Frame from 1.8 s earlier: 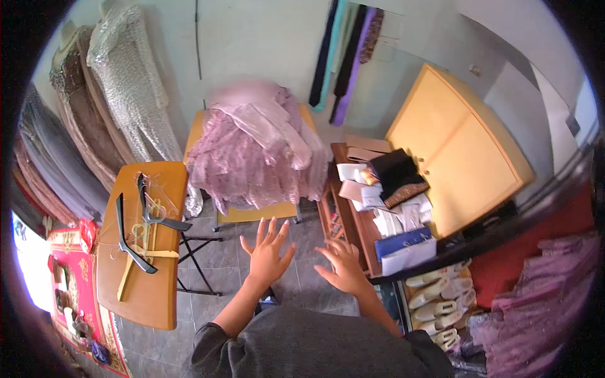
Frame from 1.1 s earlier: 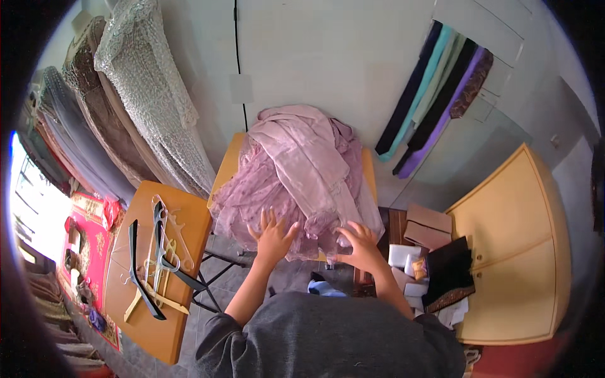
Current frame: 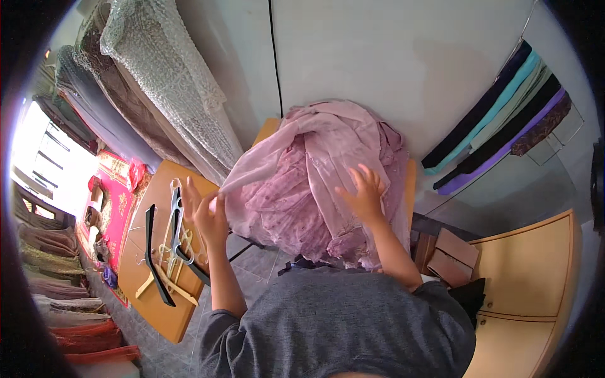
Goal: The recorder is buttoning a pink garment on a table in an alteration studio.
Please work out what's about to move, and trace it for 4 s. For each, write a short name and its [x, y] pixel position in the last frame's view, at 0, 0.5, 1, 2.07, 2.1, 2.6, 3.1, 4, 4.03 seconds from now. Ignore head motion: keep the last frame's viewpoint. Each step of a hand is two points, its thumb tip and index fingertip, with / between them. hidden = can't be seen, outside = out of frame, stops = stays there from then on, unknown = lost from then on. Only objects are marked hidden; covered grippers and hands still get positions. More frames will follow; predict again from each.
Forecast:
light pink satin blouse: [331, 151] [324, 157] [341, 177] [306, 192] [307, 191] [347, 71] [335, 173] [334, 186] [334, 188]
left hand: [223, 194]/[219, 191] [253, 198]/[246, 189] [301, 169]/[283, 148] [254, 221]/[252, 217] [251, 219]/[250, 215] outside [253, 206]/[255, 204] [282, 95]/[268, 71] [291, 110]/[280, 85]
right hand: [337, 191]/[351, 169] [350, 171]/[354, 170] [369, 237]/[374, 234] [335, 168]/[334, 160] [335, 171]/[336, 166] [471, 3]/outside [401, 209]/[406, 210] [421, 114]/[440, 101] [408, 124]/[425, 109]

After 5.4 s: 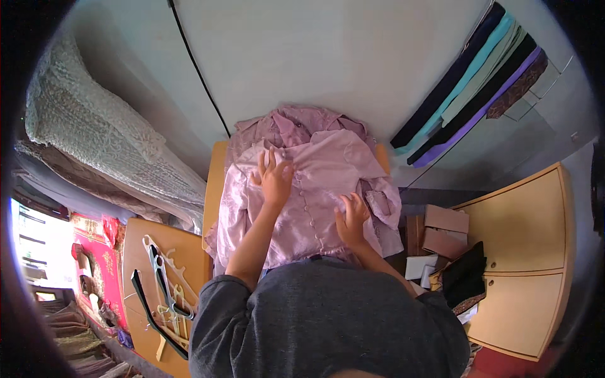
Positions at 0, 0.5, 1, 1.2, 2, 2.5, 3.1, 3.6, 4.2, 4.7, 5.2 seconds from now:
left hand: [292, 170]/[290, 164] [302, 203]/[298, 195] [302, 196]/[302, 188] [300, 197]/[302, 190] [299, 196]/[298, 192] [295, 200]/[294, 195] [296, 197]/[297, 193] [296, 202]/[296, 198] [299, 194]/[295, 190] [297, 207]/[296, 200] [301, 202]/[297, 196]
right hand: [335, 211]/[341, 196] [305, 207]/[307, 200] [307, 201]/[310, 194] [306, 201]/[310, 196] [307, 199]/[311, 196] [305, 203]/[307, 195] [305, 200]/[306, 194] [303, 199]/[304, 193] [318, 186]/[318, 174] [310, 197]/[311, 192] [310, 199]/[312, 195]

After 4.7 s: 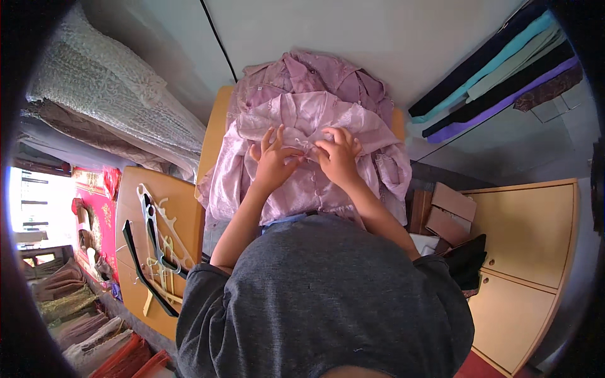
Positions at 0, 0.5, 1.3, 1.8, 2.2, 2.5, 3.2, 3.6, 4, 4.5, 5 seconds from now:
left hand: [300, 161]/[299, 154] [305, 157]/[300, 150] [308, 168]/[303, 160] [302, 163]/[302, 158] [304, 165]/[304, 161] [304, 161]/[305, 159] [293, 161]/[295, 155] [292, 163]/[297, 158] [296, 160]/[297, 154] [301, 148]/[300, 142] [307, 164]/[305, 154]
right hand: [315, 152]/[316, 146] [315, 153]/[317, 149] [316, 158]/[312, 140] [313, 166]/[310, 159] [311, 167]/[313, 159] [310, 159]/[312, 155] [304, 162]/[309, 159] [304, 159]/[307, 154] [303, 156]/[309, 149] [314, 151]/[315, 145] [321, 139]/[323, 136]

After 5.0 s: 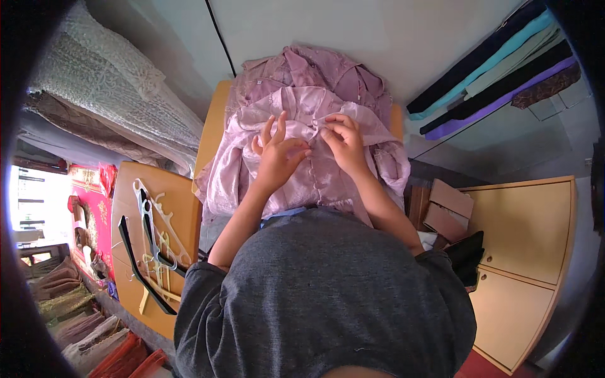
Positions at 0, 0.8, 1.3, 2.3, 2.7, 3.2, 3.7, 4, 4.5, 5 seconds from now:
left hand: [306, 157]/[305, 147] [305, 151]/[304, 145] [302, 153]/[301, 146] [306, 151]/[307, 142] [314, 154]/[312, 145] [304, 150]/[305, 146] [304, 152]/[303, 145] [302, 153]/[302, 147] [306, 156]/[304, 150] [309, 167]/[303, 162]
right hand: [321, 133]/[323, 129] [315, 150]/[311, 130] [314, 155]/[315, 148] [319, 137]/[322, 132] [323, 135]/[325, 131] [319, 153]/[308, 140] [313, 154]/[316, 146] [310, 155]/[314, 147] [318, 140]/[318, 136] [325, 146]/[321, 128]

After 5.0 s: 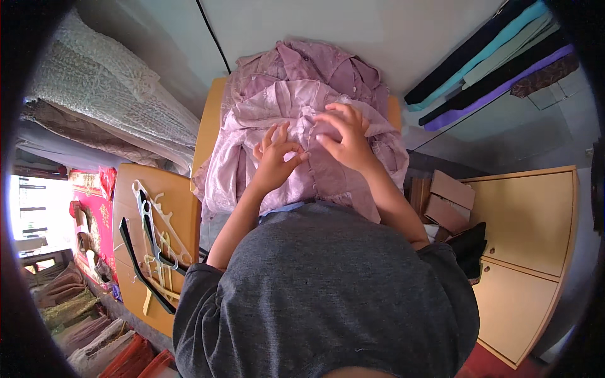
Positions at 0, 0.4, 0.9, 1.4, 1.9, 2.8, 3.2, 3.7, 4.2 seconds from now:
left hand: [306, 161]/[300, 156] [306, 161]/[305, 156] [301, 159]/[302, 155] [306, 158]/[304, 154] [316, 174]/[316, 163] [302, 173]/[303, 170] [303, 174]/[299, 171] [290, 170]/[289, 170] [288, 170]/[288, 168]
right hand: [321, 139]/[317, 121] [314, 162]/[313, 153] [313, 165]/[316, 156] [313, 154]/[316, 150] [328, 147]/[330, 145] [313, 180]/[315, 171] [310, 178]/[312, 170] [300, 177]/[303, 171] [297, 178]/[300, 171]

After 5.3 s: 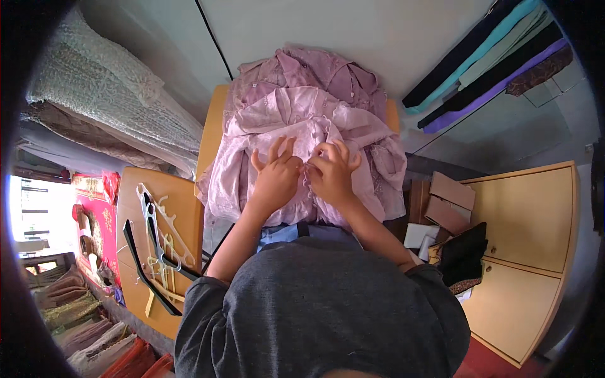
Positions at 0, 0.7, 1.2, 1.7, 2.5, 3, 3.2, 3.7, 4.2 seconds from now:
light pink satin blouse: [304, 156] [301, 155] [300, 154] [306, 155] [297, 159] [290, 162] [290, 164] [292, 164] [285, 165]
left hand: [299, 171]/[297, 170] [310, 189]/[310, 180] [316, 188]/[314, 181] [320, 191]/[319, 182] [306, 191]/[307, 183] [304, 186]/[305, 177] [301, 192]/[301, 183] [305, 200]/[306, 196] [295, 193]/[297, 188]
right hand: [310, 169]/[312, 167] [322, 158]/[325, 154] [323, 159]/[326, 155] [332, 165]/[336, 163] [310, 198]/[306, 182] [311, 190]/[310, 180] [307, 196]/[311, 191] [314, 196]/[319, 194] [302, 202]/[301, 196]

